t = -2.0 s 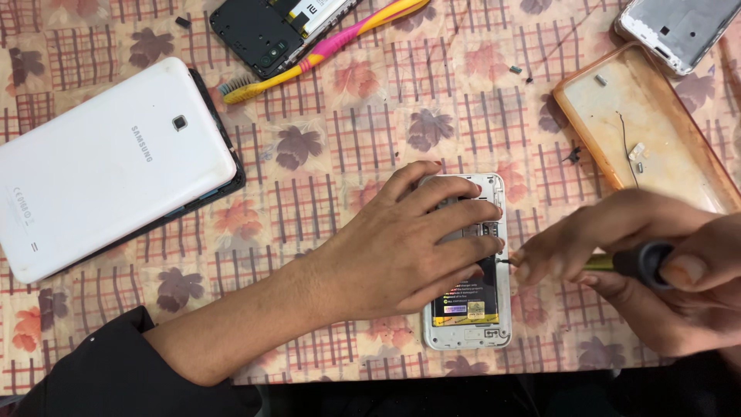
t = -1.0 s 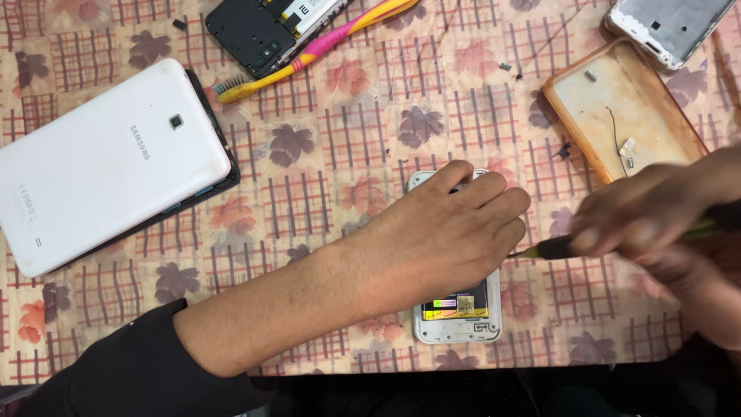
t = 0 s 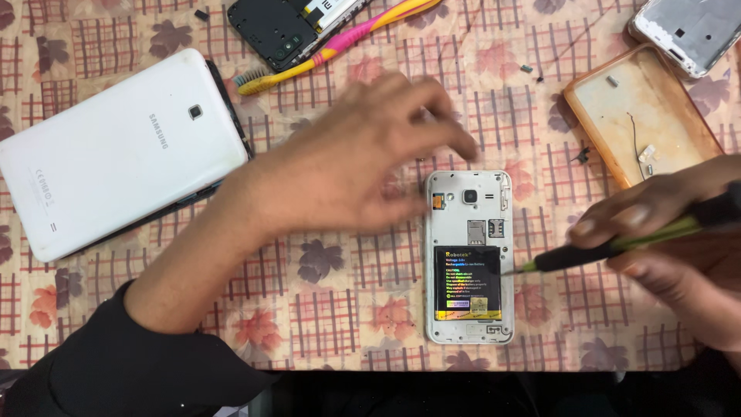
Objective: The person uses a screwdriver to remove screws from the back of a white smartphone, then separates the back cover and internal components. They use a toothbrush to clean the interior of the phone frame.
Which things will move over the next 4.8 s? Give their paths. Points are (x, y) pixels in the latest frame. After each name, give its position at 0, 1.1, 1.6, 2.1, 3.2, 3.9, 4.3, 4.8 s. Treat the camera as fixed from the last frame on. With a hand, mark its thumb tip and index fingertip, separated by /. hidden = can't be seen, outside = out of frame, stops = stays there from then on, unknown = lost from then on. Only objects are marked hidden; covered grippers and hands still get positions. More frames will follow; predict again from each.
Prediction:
black and green screwdriver: (619, 243) (545, 347) (509, 345) (482, 393) (511, 372) (523, 353) (569, 224) (566, 166)
left hand: (421, 210)/(461, 156) (423, 353)/(536, 245) (432, 331)/(505, 246) (428, 324)/(513, 242) (435, 324)/(503, 244) (436, 326)/(506, 241) (413, 339)/(519, 245) (422, 287)/(491, 158)
right hand: (615, 265)/(646, 214) (537, 381)/(559, 338) (500, 390)/(520, 340) (475, 380)/(449, 362) (551, 394)/(523, 364) (522, 360)/(528, 348) (593, 260)/(570, 250) (537, 292)/(517, 168)

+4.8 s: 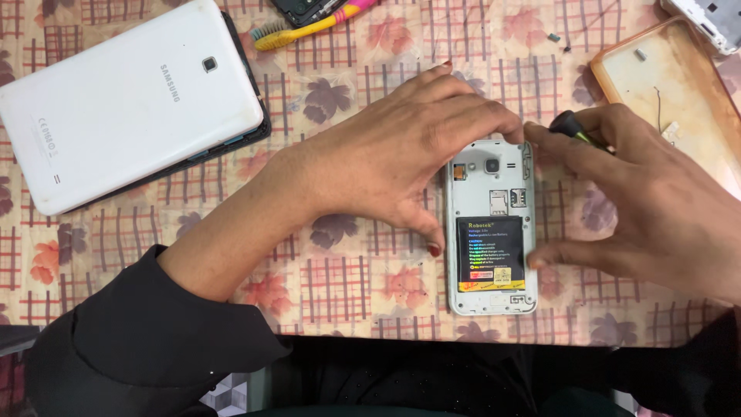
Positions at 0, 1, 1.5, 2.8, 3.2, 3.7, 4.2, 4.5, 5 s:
black and green screwdriver: (588, 140) (575, 113) (572, 162) (559, 187) (562, 176) (559, 176) (562, 175) (569, 173) (562, 187)
smartphone body with circuit board: (491, 227) (496, 232) (488, 231) (490, 234) (490, 246) (491, 246) (495, 248) (488, 248) (487, 251)
white phone midframe: (491, 224) (498, 229) (490, 228) (494, 232) (493, 244) (495, 245) (499, 246) (490, 246) (489, 249)
black phone battery: (490, 253) (494, 262) (487, 259) (487, 264) (491, 277) (492, 278) (494, 279) (488, 279) (486, 282)
left hand: (435, 257)/(515, 125) (498, 253)/(515, 122) (491, 235)/(485, 145) (487, 219)/(478, 158) (464, 207)/(442, 175) (466, 207)/(448, 178) (466, 212)/(453, 176) (489, 226)/(468, 170) (483, 227)/(457, 182)
right hand: (550, 267)/(537, 142) (530, 278)/(545, 145) (510, 220)/(526, 146) (513, 214)/(529, 153) (504, 205)/(524, 154) (494, 216)/(515, 167) (496, 219)/(517, 165) (516, 209)/(508, 140) (501, 217)/(503, 171)

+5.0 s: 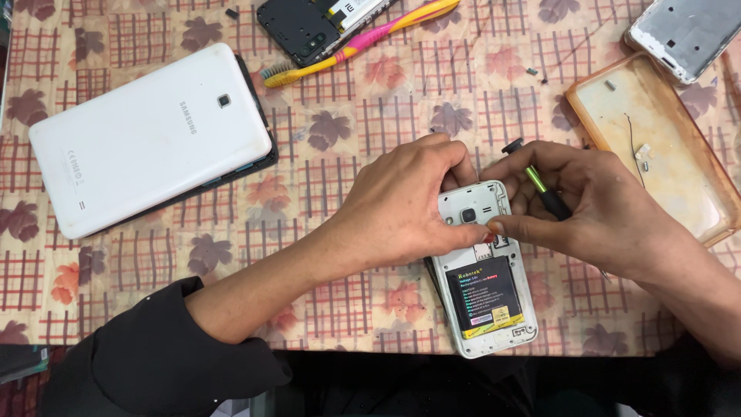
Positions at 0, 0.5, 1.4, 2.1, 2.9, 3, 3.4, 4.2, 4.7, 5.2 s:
black and green screwdriver: (552, 203) (547, 207) (543, 209) (539, 206) (549, 213) (552, 212) (554, 214) (558, 210) (562, 193) (473, 170)
smartphone body with circuit board: (484, 266) (483, 265) (481, 273) (484, 273) (478, 270) (476, 268) (475, 277) (480, 275) (498, 275) (500, 287)
white phone midframe: (486, 265) (487, 265) (485, 272) (487, 272) (479, 268) (478, 266) (486, 278) (493, 277) (505, 275) (503, 288)
black phone battery: (485, 297) (486, 296) (485, 302) (486, 302) (480, 299) (482, 297) (492, 309) (495, 308) (504, 306) (504, 318)
left hand: (479, 244)/(452, 201) (478, 243)/(455, 186) (481, 257)/(450, 200) (479, 258)/(452, 199) (465, 249)/(442, 194) (460, 247)/(446, 199) (459, 259)/(414, 218) (435, 279)/(452, 215) (451, 218)/(474, 200) (471, 246)/(454, 169)
right hand: (496, 234)/(496, 189) (506, 242)/(488, 185) (504, 250)/(491, 194) (498, 249)/(492, 194) (505, 258)/(490, 182) (500, 257)/(486, 169) (493, 264)/(493, 200) (510, 259)/(507, 206) (495, 246)/(494, 196) (496, 267)/(511, 222)

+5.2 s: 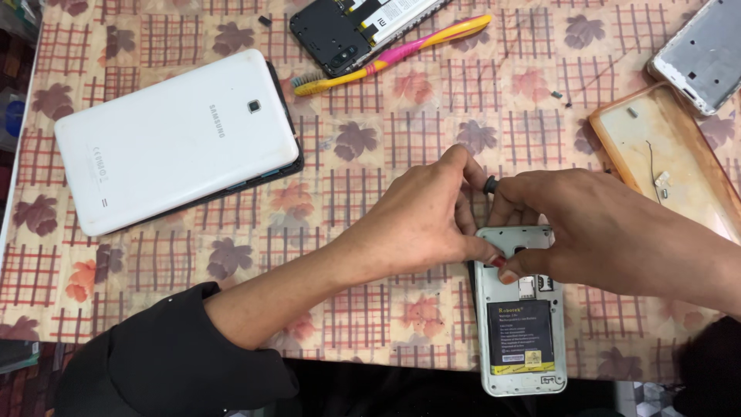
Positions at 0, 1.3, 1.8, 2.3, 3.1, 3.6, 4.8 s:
black and green screwdriver: (493, 186) (484, 176) (485, 178) (499, 179) (570, 198) (706, 191) (659, 239)
smartphone body with circuit board: (518, 305) (511, 303) (510, 305) (513, 305) (505, 295) (509, 305) (526, 305)
white phone midframe: (521, 306) (513, 303) (513, 305) (516, 305) (506, 294) (500, 304) (513, 306)
black phone battery: (521, 336) (513, 331) (512, 334) (516, 334) (505, 322) (493, 334) (509, 333)
left hand: (492, 262)/(476, 184) (474, 260)/(478, 157) (471, 264)/(472, 174) (489, 266)/(472, 176) (492, 282)/(489, 222) (480, 277)/(487, 210) (471, 281)/(492, 208)
right hand: (513, 284)/(529, 239) (512, 268)/(506, 230) (514, 271)/(510, 235) (499, 274)/(499, 214) (558, 206)/(517, 155) (671, 204)/(715, 153) (599, 254)/(595, 237)

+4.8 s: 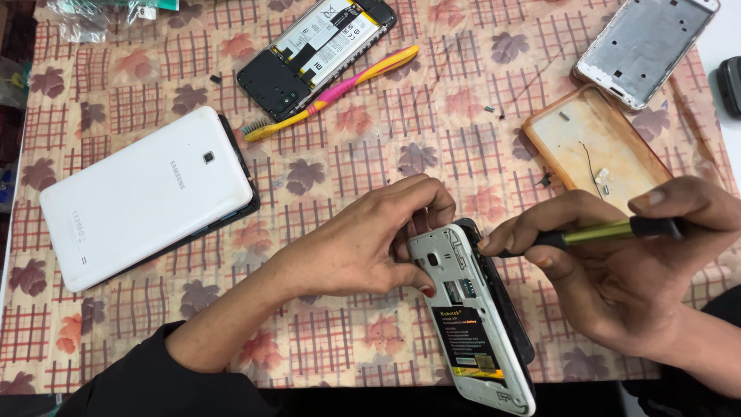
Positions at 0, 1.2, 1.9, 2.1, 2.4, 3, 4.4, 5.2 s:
black and green screwdriver: (585, 235) (538, 346) (488, 377) (489, 375) (484, 366) (469, 356) (483, 375) (520, 225)
smartphone body with circuit board: (480, 313) (493, 274) (524, 281) (527, 280) (529, 268) (525, 264) (523, 260) (515, 268)
white phone midframe: (469, 315) (493, 274) (526, 283) (529, 282) (532, 271) (527, 267) (525, 262) (516, 255)
black phone battery: (467, 342) (519, 285) (551, 275) (553, 274) (555, 260) (550, 253) (549, 249) (539, 260)
left hand: (428, 295)/(439, 223) (448, 280)/(413, 260) (485, 273)/(465, 296) (486, 278)/(465, 298) (488, 280)/(470, 304) (487, 283)/(467, 311) (482, 272)/(469, 302) (465, 236)/(440, 249)
right hand: (537, 256)/(529, 240) (569, 390)/(563, 347) (481, 397)/(477, 383) (472, 410)/(479, 403) (462, 389)/(463, 387) (441, 373)/(453, 379) (459, 388)/(464, 399) (523, 306)/(502, 204)

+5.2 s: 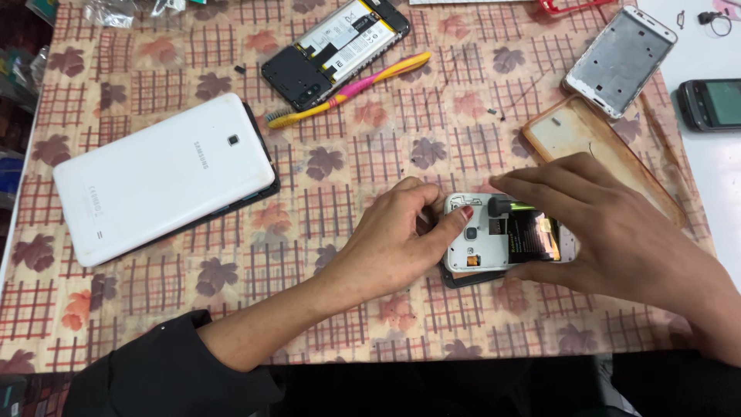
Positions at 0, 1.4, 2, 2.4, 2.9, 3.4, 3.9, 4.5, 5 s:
black and green screwdriver: (515, 207) (499, 215) (538, 201) (532, 199) (552, 199) (638, 165) (593, 129) (490, 225) (667, 94)
smartphone body with circuit board: (512, 244) (501, 237) (503, 235) (504, 235) (504, 232) (501, 224) (495, 225) (471, 236) (466, 239)
white phone midframe: (513, 233) (513, 223) (514, 225) (510, 227) (509, 229) (563, 179) (532, 122) stops
black phone battery: (534, 236) (530, 235) (537, 231) (532, 232) (534, 228) (529, 229) (520, 227) (504, 243) (612, 134)
left hand: (468, 214)/(443, 228) (449, 251)/(460, 210) (444, 250)/(452, 203) (443, 261)/(450, 199) (444, 261)/(450, 197) (444, 253)/(455, 189) (442, 262)/(448, 196) (406, 269)/(429, 197) (406, 263)/(425, 185)
right hand: (517, 282)/(500, 188) (493, 254)/(490, 178) (539, 272)/(525, 182) (541, 276)/(523, 186) (562, 272)/(553, 190) (607, 262)/(584, 177) (554, 188)/(591, 114) (495, 277)/(496, 221) (638, 94)/(626, 95)

